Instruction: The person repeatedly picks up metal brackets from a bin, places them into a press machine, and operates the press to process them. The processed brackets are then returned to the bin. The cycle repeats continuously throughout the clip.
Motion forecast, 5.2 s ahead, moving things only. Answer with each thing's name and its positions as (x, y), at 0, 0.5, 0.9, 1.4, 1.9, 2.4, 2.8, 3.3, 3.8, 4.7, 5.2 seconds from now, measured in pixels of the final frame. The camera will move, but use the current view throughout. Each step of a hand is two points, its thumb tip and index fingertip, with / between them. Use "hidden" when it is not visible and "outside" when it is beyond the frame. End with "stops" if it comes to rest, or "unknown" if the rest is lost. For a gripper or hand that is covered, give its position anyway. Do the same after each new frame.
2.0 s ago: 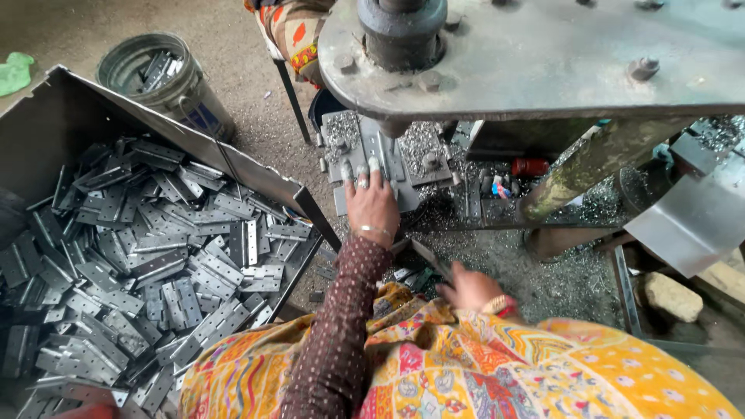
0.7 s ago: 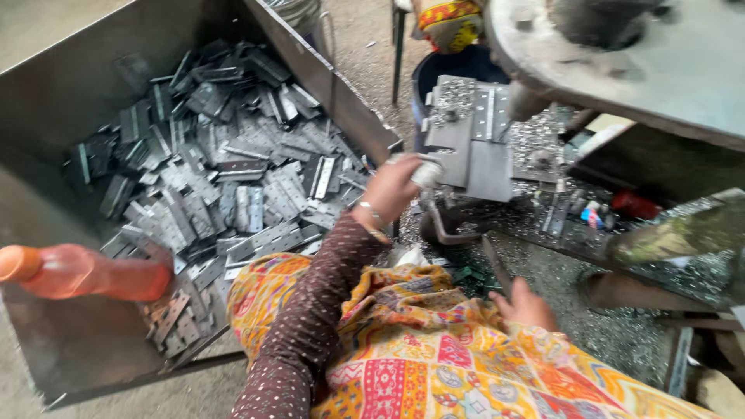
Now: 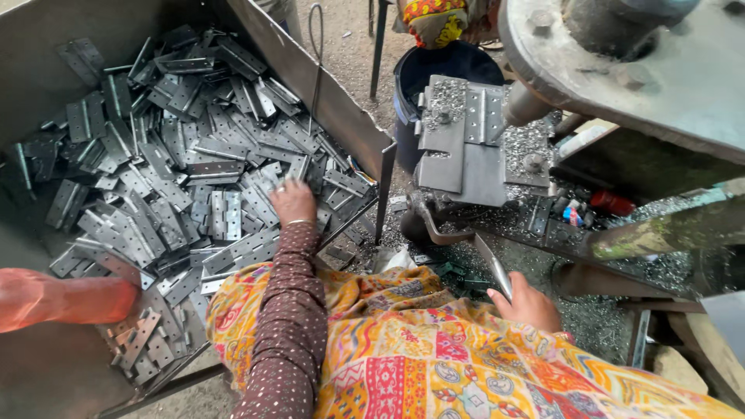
metal press lever handle: (491, 263) (480, 265) (478, 264) (482, 261) (473, 275) (477, 275) (484, 269) (474, 278) (472, 274) (479, 264) (477, 264)
steel hinge with holes: (298, 173) (311, 160) (431, 175) (466, 171) (470, 164) (473, 150) (471, 148) (469, 142) (470, 125) (456, 184) (434, 178)
left hand: (301, 192)/(295, 187) (314, 189)/(309, 183) (425, 206)/(427, 177) (476, 205)/(468, 181) (469, 199)/(464, 174) (477, 178)/(469, 159) (463, 188)/(463, 175) (468, 184)/(464, 175) (464, 166)/(465, 157) (478, 197)/(466, 194) (448, 214)/(436, 178)
right hand: (491, 293)/(511, 282) (480, 297)/(502, 289) (479, 297)/(500, 288) (483, 300)/(511, 288) (475, 304)/(487, 298) (480, 303)/(495, 293) (488, 301)/(505, 303) (477, 306)/(490, 303) (475, 302)/(490, 292) (482, 295)/(497, 289) (478, 295)/(499, 287)

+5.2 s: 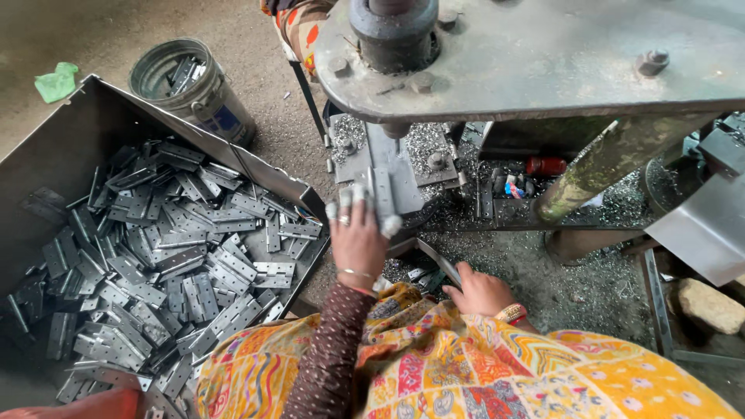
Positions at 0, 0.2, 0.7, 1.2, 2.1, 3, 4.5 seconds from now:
metal press lever handle: (438, 258) (438, 260) (443, 272) (445, 273) (445, 264) (447, 259) (435, 261)
steel hinge with holes: (372, 193) (398, 187) (396, 178) (396, 164) (392, 147) (384, 144) (384, 144)
left hand: (387, 223)/(365, 195) (403, 219)/(393, 192) (398, 207)/(394, 193) (400, 189)/(394, 180) (402, 182)/(394, 173) (274, 258)/(248, 247) (402, 225)/(394, 211)
right hand: (446, 287)/(464, 274) (448, 289)/(468, 276) (450, 299)/(466, 291) (456, 296)/(469, 288) (453, 294)/(470, 289) (454, 289)/(475, 283) (447, 293)/(465, 280)

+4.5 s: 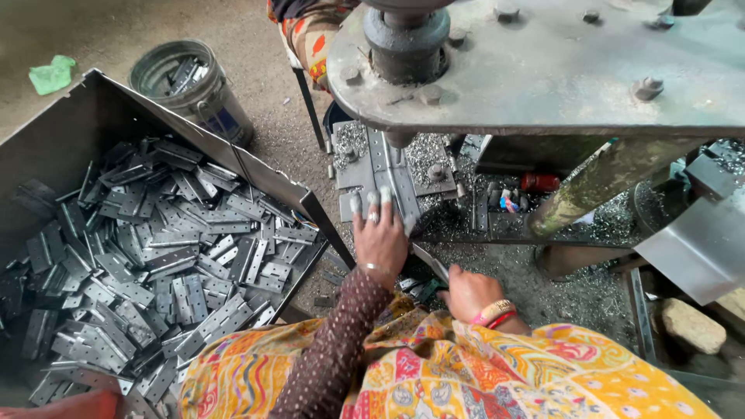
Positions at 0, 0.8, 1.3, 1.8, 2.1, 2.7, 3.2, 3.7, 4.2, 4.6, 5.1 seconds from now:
metal press lever handle: (431, 262) (435, 262) (436, 273) (436, 276) (437, 264) (433, 263) (432, 259) (432, 261) (436, 272) (433, 265) (436, 276)
steel hinge with holes: (396, 193) (391, 172) (390, 168) (388, 155) (388, 143) (393, 177) (380, 181) (376, 191) (394, 182) stops
left hand: (400, 224)/(393, 210) (395, 201)/(392, 186) (393, 197)/(392, 183) (389, 197)/(388, 187) (388, 181)/(388, 172) (398, 211)/(391, 202) (382, 193)/(375, 198) (382, 220)/(365, 198) (398, 210)/(391, 190) stops
right hand: (441, 294)/(459, 280) (445, 293)/(463, 283) (447, 301)/(460, 292) (443, 301)/(456, 289) (445, 293)/(462, 286) (446, 285)/(456, 268) (442, 280)/(451, 262) (443, 296)/(460, 281) (445, 290)/(460, 286) stops

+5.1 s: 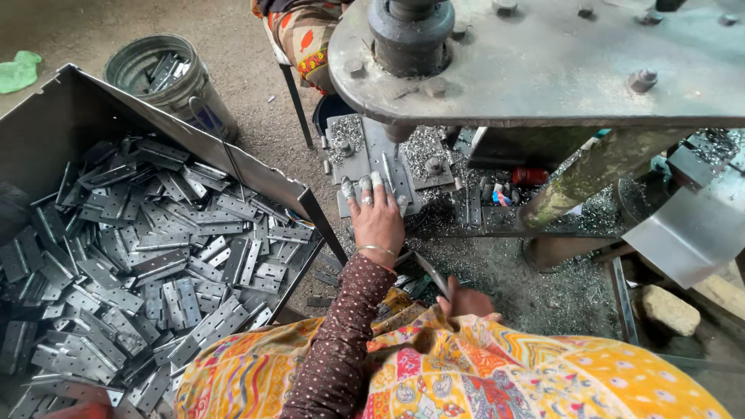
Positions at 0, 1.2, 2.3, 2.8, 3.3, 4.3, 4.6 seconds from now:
metal press lever handle: (431, 271) (432, 269) (441, 249) (441, 252) (432, 264) (433, 266) (431, 275)
steel hinge with holes: (389, 176) (385, 149) (376, 132) (376, 132) (376, 132) (386, 134) (383, 136)
steel hinge with holes: hidden hidden hidden (258, 259) (225, 239) (393, 171) (390, 174)
left hand: (391, 202)/(385, 185) (389, 190)/(385, 183) (246, 247)/(226, 233) (268, 253)/(238, 245) (246, 236)/(238, 231) (397, 203)/(392, 186) (397, 203)/(390, 187)
right hand: (440, 294)/(454, 286) (439, 291)/(452, 282) (444, 277)/(465, 269) (445, 278)/(465, 271) (437, 292)/(456, 282) (443, 298)/(458, 287) (442, 303)/(455, 286)

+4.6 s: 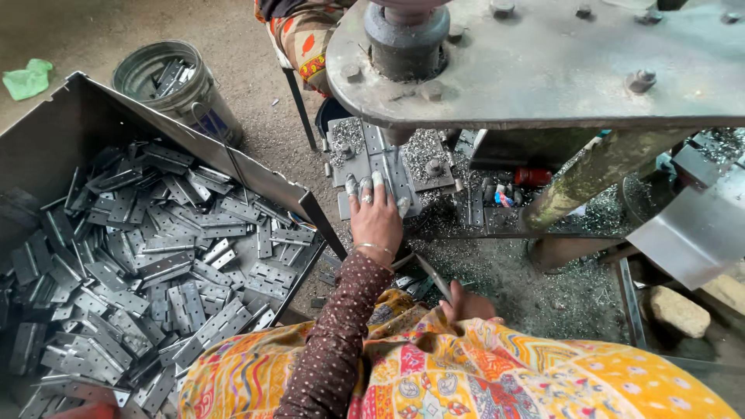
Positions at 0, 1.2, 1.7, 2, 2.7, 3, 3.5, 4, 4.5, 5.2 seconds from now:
metal press lever handle: (432, 274) (436, 270) (436, 270) (434, 258) (433, 251) (434, 252) (433, 261) (431, 252) (432, 266) (435, 261)
steel hinge with holes: (388, 175) (385, 150) (384, 139) (382, 140) (382, 174) (379, 175) (392, 170) (390, 168) (387, 166) (390, 157)
left hand: (395, 203)/(388, 187) (389, 184)/(384, 172) (386, 166)/(383, 161) (386, 176)/(384, 172) (386, 190)/(387, 171) (370, 210)/(359, 180) (392, 204)/(386, 184) (390, 202)/(386, 186) (389, 198)/(386, 185) (391, 190)/(389, 178)
right hand: (443, 301)/(456, 285) (443, 292)/(454, 282) (445, 295)/(458, 285) (443, 283)/(459, 279) (441, 272)/(451, 254) (441, 272)/(450, 258) (443, 284)/(460, 279) (441, 282)/(457, 271) (444, 289)/(457, 281) (445, 288)/(460, 281)

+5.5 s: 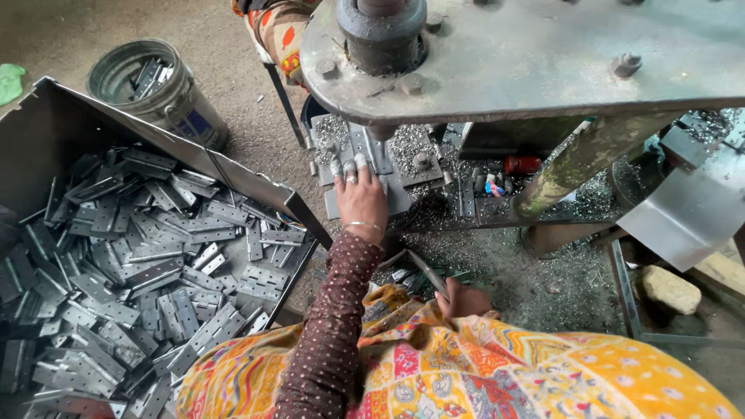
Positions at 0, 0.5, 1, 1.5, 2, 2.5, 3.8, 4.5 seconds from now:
metal press lever handle: (427, 271) (432, 263) (440, 260) (444, 256) (441, 258) (429, 263) stops
steel hinge with holes: (371, 150) (371, 145) (367, 136) (367, 136) (367, 136) (367, 136) (372, 134) hidden
steel hinge with holes: hidden hidden hidden hidden (268, 240) (322, 185) (382, 173) (379, 155)
left hand: (379, 185)/(373, 180) (382, 179)/(373, 172) (343, 215)/(347, 195) (283, 240)/(291, 220) (280, 251)/(280, 241) (327, 219)/(325, 193) (385, 205)/(378, 190) (382, 192)/(378, 183)
right hand: (440, 294)/(452, 286) (443, 292)/(456, 287) (449, 289)/(464, 284) (450, 282)/(468, 277) (447, 285)/(464, 279) (439, 292)/(457, 284) (441, 295)/(458, 284) (445, 294)/(462, 283)

